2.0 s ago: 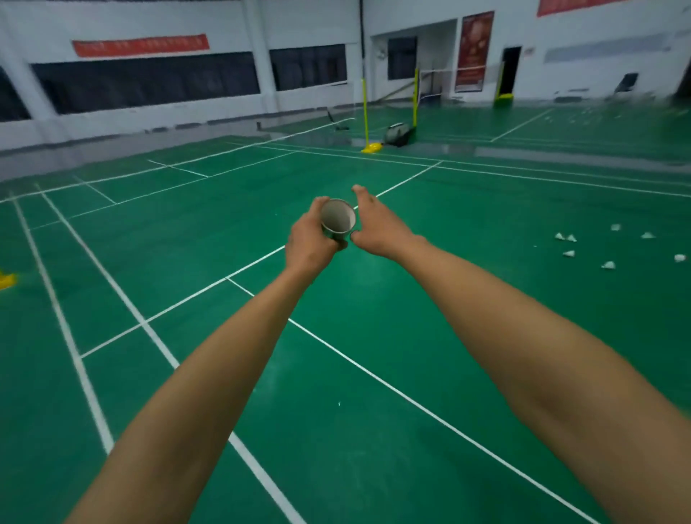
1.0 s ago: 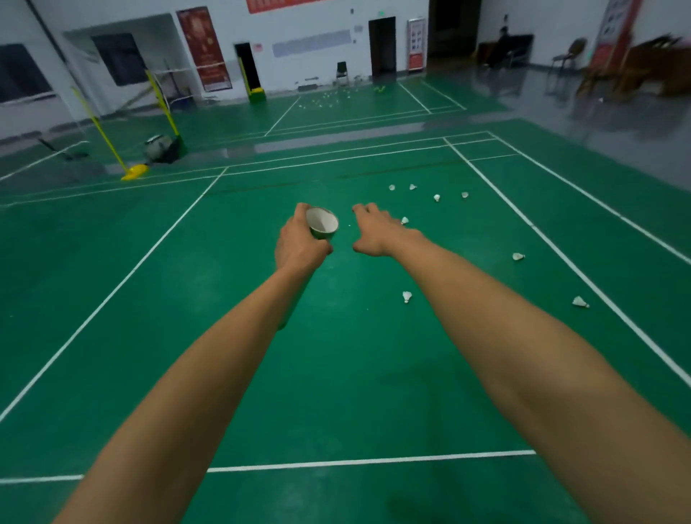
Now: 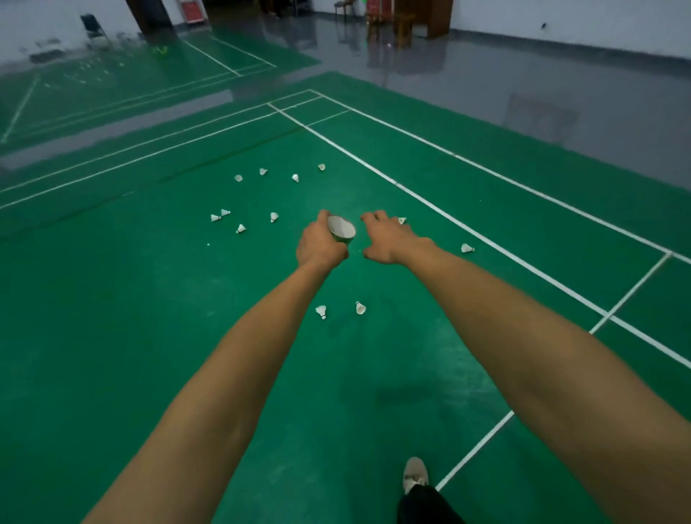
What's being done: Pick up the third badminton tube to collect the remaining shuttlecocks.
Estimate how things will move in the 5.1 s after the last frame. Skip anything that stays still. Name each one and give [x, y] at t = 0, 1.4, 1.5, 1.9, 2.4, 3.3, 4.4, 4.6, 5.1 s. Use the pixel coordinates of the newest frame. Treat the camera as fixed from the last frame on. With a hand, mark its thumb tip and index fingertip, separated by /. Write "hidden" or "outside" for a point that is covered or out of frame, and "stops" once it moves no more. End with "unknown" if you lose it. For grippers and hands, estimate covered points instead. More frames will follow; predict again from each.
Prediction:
green and black shuttlecock tube: [331, 251] [450, 169] [447, 170] [441, 195] [441, 247] [432, 253] [400, 229] [390, 233] [381, 231]
white feather shuttlecock: [466, 248] [466, 248] [466, 248] [466, 248] [466, 248] [452, 239] [414, 221] [406, 218] [389, 216]
left hand: [348, 250]/[332, 222] [467, 158]/[455, 149] [464, 158]/[452, 150] [457, 190]/[444, 184] [456, 238]/[448, 233] [443, 239]/[435, 234] [413, 223]/[410, 210] [401, 225]/[396, 213] [389, 223]/[382, 211]
right hand: [368, 252]/[368, 221] [471, 152]/[470, 143] [465, 154]/[465, 146] [458, 189]/[457, 183] [460, 238]/[457, 234] [453, 236]/[450, 234] [410, 215]/[409, 219] [402, 210]/[404, 218] [391, 207]/[390, 212]

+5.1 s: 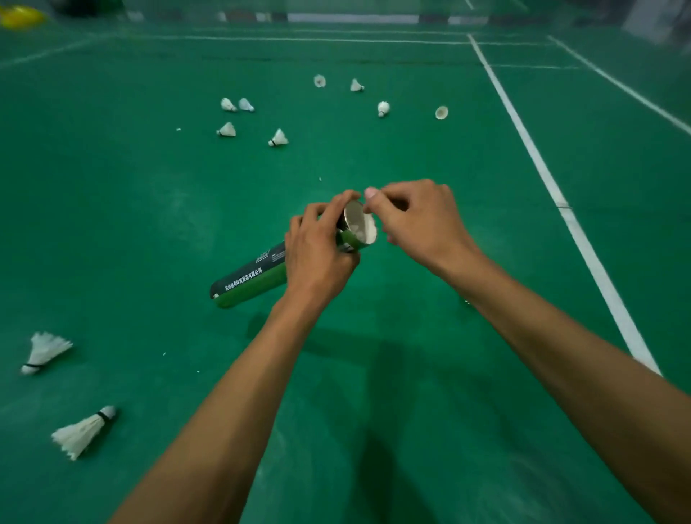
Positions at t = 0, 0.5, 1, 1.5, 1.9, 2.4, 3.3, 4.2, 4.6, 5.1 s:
green and black shuttlecock tube: [283, 263] [247, 279] [319, 296] [361, 283] [347, 271] [307, 235] [78, 249] outside outside outside
white feather shuttlecock: [480, 291] [480, 291] [480, 291] [490, 292] [439, 260] [348, 191] hidden hidden hidden hidden
white feather shuttlecock: [83, 432] [83, 432] [83, 432] [83, 432] [83, 432] [83, 432] [83, 432] [83, 432] [65, 442] outside
left hand: [351, 255]/[348, 194] [322, 263]/[308, 206] [377, 297]/[384, 245] [416, 283]/[424, 237] [405, 264]/[406, 217] [361, 226]/[349, 175] [140, 212]/[133, 161] outside outside outside
right hand: [364, 186]/[371, 215] [283, 195]/[283, 240] [412, 260]/[409, 265] [459, 299]/[468, 292] [450, 263]/[451, 255] [356, 205]/[351, 204] [95, 173]/[137, 210] outside [68, 436]/[62, 438] outside

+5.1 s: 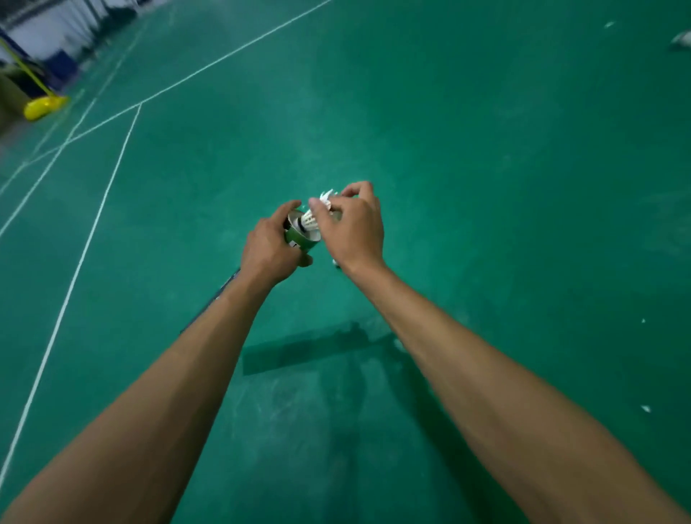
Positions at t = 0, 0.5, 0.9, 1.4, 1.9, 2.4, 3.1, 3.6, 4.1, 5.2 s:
green and black shuttlecock tube: [248, 276] [250, 253] [276, 239] [293, 214] [275, 229] [272, 232] [314, 185] [309, 178] [298, 157] outside
white feather shuttlecock: [316, 214] [303, 199] hidden hidden hidden hidden hidden hidden hidden hidden
white feather shuttlecock: [336, 264] [336, 264] [336, 264] [336, 264] [336, 264] [347, 243] [327, 129] [329, 128] [332, 101] hidden
left hand: [313, 262]/[302, 205] [315, 237]/[290, 170] [343, 222]/[340, 159] [352, 218]/[360, 163] [322, 236]/[335, 194] [316, 236]/[329, 196] [357, 163]/[359, 113] [357, 168]/[355, 112] [352, 145]/[338, 85] outside
right hand: [314, 202]/[322, 214] [314, 153]/[308, 185] [301, 181]/[317, 207] [330, 171]/[336, 184] [351, 195]/[337, 213] [350, 254]/[346, 255] [339, 143]/[345, 134] [336, 124]/[341, 140] [332, 79]/[341, 99] outside

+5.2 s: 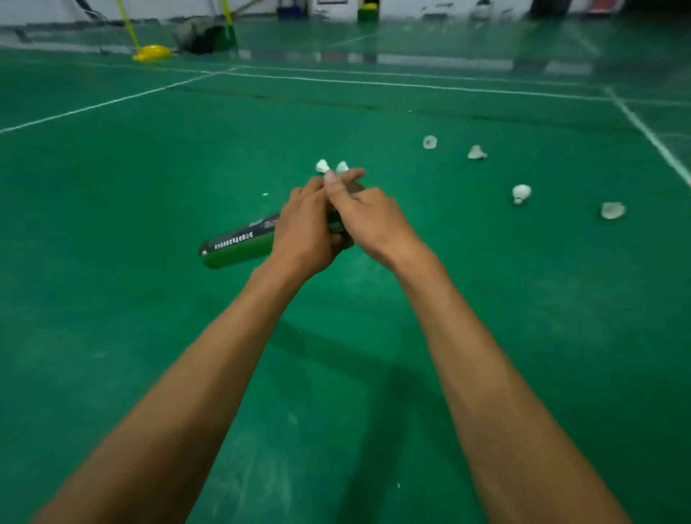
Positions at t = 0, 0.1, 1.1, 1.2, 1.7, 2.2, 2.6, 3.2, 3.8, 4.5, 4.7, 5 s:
green and black shuttlecock tube: [274, 232] [312, 239] [271, 207] [274, 203] [262, 212] [266, 194] [272, 170] [342, 178] [384, 158] [357, 159] [339, 165] [328, 163]
left hand: [344, 236]/[359, 174] [387, 242]/[405, 182] [324, 174]/[308, 130] [319, 166]/[299, 126] [308, 204]/[299, 159] [310, 193]/[301, 148] [322, 168]/[314, 123] [385, 171]/[385, 137] [430, 144]/[439, 113] [402, 147]/[411, 119] [379, 157]/[388, 129] [364, 155]/[371, 127]
right hand: [324, 174]/[326, 211] [355, 178]/[357, 211] [307, 154]/[310, 150] [308, 151]/[317, 139] [322, 193]/[332, 178] [323, 177]/[332, 161] [333, 149]/[339, 138] [391, 173]/[394, 160] [426, 167]/[439, 158] [399, 175]/[412, 168] [388, 195]/[398, 190] [384, 222]/[390, 223]

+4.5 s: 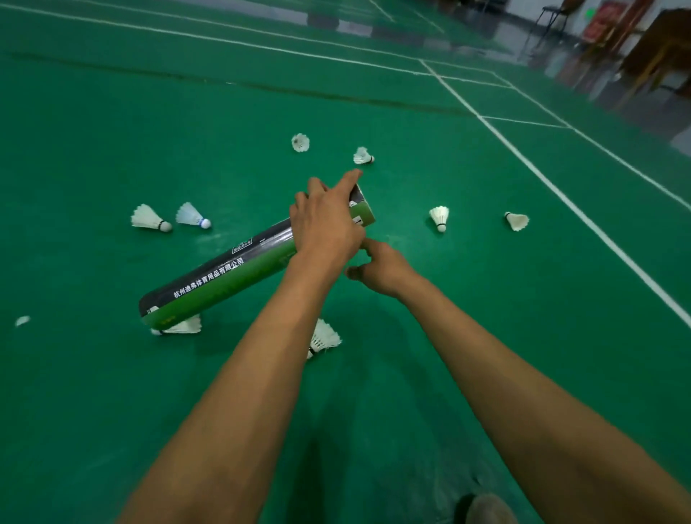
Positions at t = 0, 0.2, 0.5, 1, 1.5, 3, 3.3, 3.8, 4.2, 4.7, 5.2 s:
green and black shuttlecock tube: [257, 259] [216, 277] [190, 284] [130, 296] [106, 298] [32, 327] [12, 365] [18, 372] [11, 382] outside outside
white feather shuttlecock: [323, 338] [323, 338] [318, 341] [268, 190] [199, 215] hidden hidden hidden hidden hidden hidden
white feather shuttlecock: [181, 325] [181, 325] [181, 325] [181, 325] [181, 325] [181, 325] [181, 325] [171, 323] [172, 324] [131, 236] [105, 243]
left hand: [347, 227]/[352, 170] [301, 246]/[303, 187] [269, 248]/[267, 187] [219, 251]/[209, 184] [200, 246]/[176, 178] [157, 288]/[141, 210] [140, 310]/[126, 242] [135, 327]/[127, 261] [129, 334]/[116, 267] [109, 310]/[75, 239] [114, 284]/[65, 205]
right hand: [346, 272]/[356, 247] [323, 299]/[330, 277] [317, 332]/[329, 332] [277, 196]/[279, 192] [202, 172]/[195, 218] [69, 233]/[102, 270] [144, 250]/[144, 280] [168, 316]/[173, 319] [175, 316]/[173, 318] [159, 227]/[142, 231] [127, 217]/[123, 233]

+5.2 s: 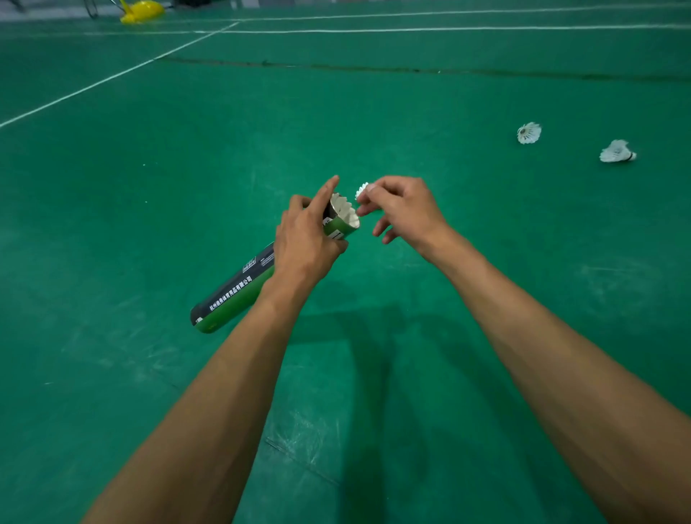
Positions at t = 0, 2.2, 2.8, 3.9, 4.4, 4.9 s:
green and black shuttlecock tube: [270, 271] [326, 246] [386, 215] [358, 180] [368, 186] [285, 192]
left hand: [344, 244]/[332, 177] [400, 233]/[403, 165] [462, 201]/[466, 122] [422, 170]/[429, 122] [447, 145]/[445, 105] [355, 162]/[350, 126]
right hand: [369, 192]/[363, 205] [426, 158]/[416, 178] [518, 155]/[519, 132] [444, 154]/[448, 133] [445, 128]/[458, 101] [365, 163]/[371, 140]

